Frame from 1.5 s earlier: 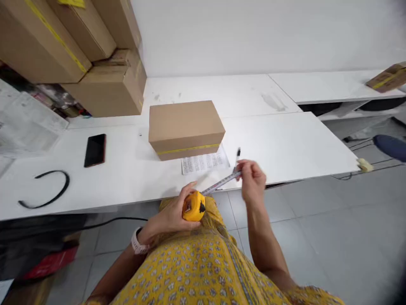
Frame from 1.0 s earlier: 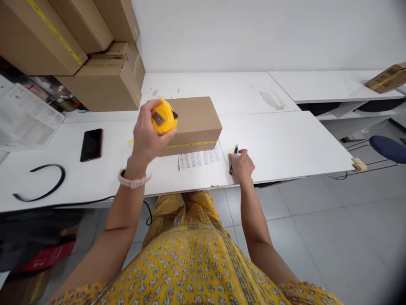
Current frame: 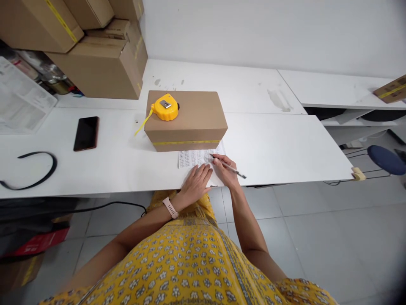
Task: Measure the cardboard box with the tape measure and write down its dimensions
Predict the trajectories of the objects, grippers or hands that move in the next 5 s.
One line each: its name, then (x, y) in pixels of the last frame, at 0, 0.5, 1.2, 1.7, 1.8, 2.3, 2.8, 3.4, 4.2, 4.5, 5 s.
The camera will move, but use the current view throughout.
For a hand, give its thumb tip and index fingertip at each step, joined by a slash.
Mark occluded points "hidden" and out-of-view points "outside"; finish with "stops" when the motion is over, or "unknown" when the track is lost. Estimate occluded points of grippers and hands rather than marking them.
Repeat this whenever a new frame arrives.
black and white pen: (228, 166) (235, 162) stops
right hand: (214, 158)/(214, 159) (217, 157)/(222, 165) stops

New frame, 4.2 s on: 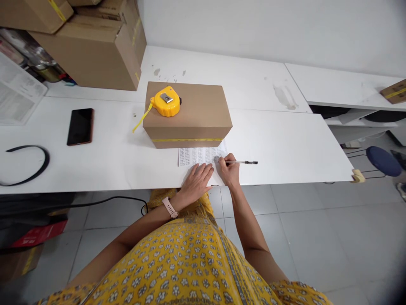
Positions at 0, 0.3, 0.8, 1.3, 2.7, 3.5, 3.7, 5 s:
yellow tape measure: (167, 102) (167, 102) (167, 102) (167, 102) (167, 102) (168, 102) (170, 101) (133, 100)
black and white pen: (237, 162) (237, 162) (237, 162) (237, 162) (238, 163) (238, 197) stops
left hand: (211, 186)/(213, 169) (212, 185)/(214, 169) (212, 185)/(213, 169) (211, 185)/(213, 169) (212, 185)/(213, 169) (182, 126)/(172, 109) (178, 114)/(161, 85) unknown
right hand: (221, 157)/(224, 164) (220, 157)/(224, 164) (221, 157)/(225, 164) (221, 157)/(225, 164) (222, 157)/(225, 164) (254, 157)/(252, 146) (258, 156)/(258, 145) (220, 102)/(225, 108)

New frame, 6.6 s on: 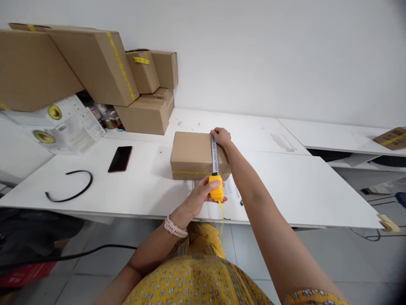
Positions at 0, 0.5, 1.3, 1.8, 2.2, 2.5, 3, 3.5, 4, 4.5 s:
yellow tape measure: (216, 188) (171, 179) (207, 207) (215, 212) (215, 213) (186, 204) (164, 182) (167, 196) (197, 235) (178, 159)
left hand: (222, 182)/(222, 183) (181, 185)/(172, 171) (215, 218)/(211, 197) (223, 224)/(217, 203) (222, 224)/(217, 203) (196, 215)/(189, 187) (173, 185)/(163, 171) (179, 210)/(173, 183) (198, 253)/(208, 217) (194, 176)/(183, 146)
right hand: (212, 131)/(212, 136) (249, 138)/(238, 141) (233, 136)/(224, 130) (230, 135)/(219, 132) (230, 136)/(219, 131) (232, 135)/(223, 131) (236, 151)/(235, 142) (251, 167)/(244, 161) (279, 204)/(265, 203) (252, 186)/(257, 187)

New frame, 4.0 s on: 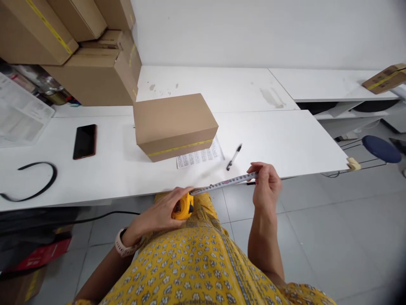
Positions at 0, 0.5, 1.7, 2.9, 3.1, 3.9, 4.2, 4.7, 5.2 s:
yellow tape measure: (183, 206) (150, 134) (148, 119) stops
left hand: (186, 221)/(193, 188) (167, 151)/(142, 115) (213, 186)/(215, 168) stops
right hand: (261, 166)/(248, 166) (237, 151)/(243, 151) (222, 157)/(222, 161) (220, 157)/(224, 162) stops

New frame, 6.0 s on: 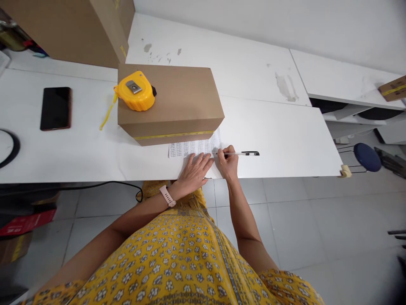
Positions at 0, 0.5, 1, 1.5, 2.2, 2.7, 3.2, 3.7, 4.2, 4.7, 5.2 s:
yellow tape measure: (136, 91) (136, 91) (136, 91) (136, 91) (136, 91) (136, 91) (136, 91) (136, 91) (142, 90) (174, 138) (80, 86)
black and white pen: (239, 153) (241, 156) (241, 158) (242, 156) (242, 156) (243, 157) (243, 156) (254, 163) (257, 159) stops
left hand: (207, 176)/(213, 160) (207, 177)/(214, 160) (207, 176)/(213, 161) (208, 176)/(214, 161) (207, 176)/(213, 161) (207, 176)/(213, 160) (208, 176)/(213, 160) (203, 170)/(208, 157) (157, 104)/(135, 74) (178, 136)/(175, 116) (59, 63)/(69, 67)
right hand: (219, 149)/(224, 155) (222, 149)/(225, 155) (220, 149)/(224, 155) (221, 149)/(225, 155) (221, 149)/(225, 155) (222, 149)/(226, 155) (223, 149)/(226, 155) (248, 144)/(245, 141) (261, 148)/(263, 138) (220, 132)/(190, 142) (234, 72)/(228, 90)

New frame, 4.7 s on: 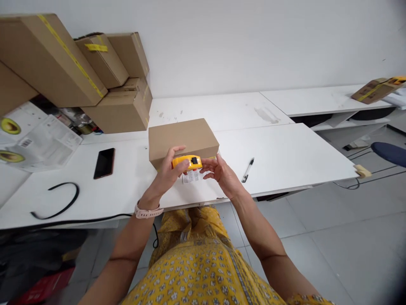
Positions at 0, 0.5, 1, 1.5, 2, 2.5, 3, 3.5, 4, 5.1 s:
yellow tape measure: (187, 163) (134, 143) (136, 144) (139, 145) (138, 145) (137, 144) (200, 182) (202, 176) (162, 183) (194, 199)
left hand: (190, 159)/(186, 149) (128, 135)/(128, 136) (131, 137)/(133, 139) (132, 136)/(136, 140) (131, 136)/(135, 141) (133, 140)/(136, 139) (198, 179)/(201, 176) (200, 166)/(204, 169) (173, 184)/(160, 172) (201, 203)/(199, 186)
right hand: (216, 152)/(199, 164) (218, 118)/(218, 128) (208, 125)/(213, 133) (205, 128)/(212, 134) (206, 128)/(213, 134) (207, 126)/(214, 132) (182, 118)/(184, 123) (181, 121)/(185, 126) (216, 112)/(211, 118) (209, 123)/(197, 112)

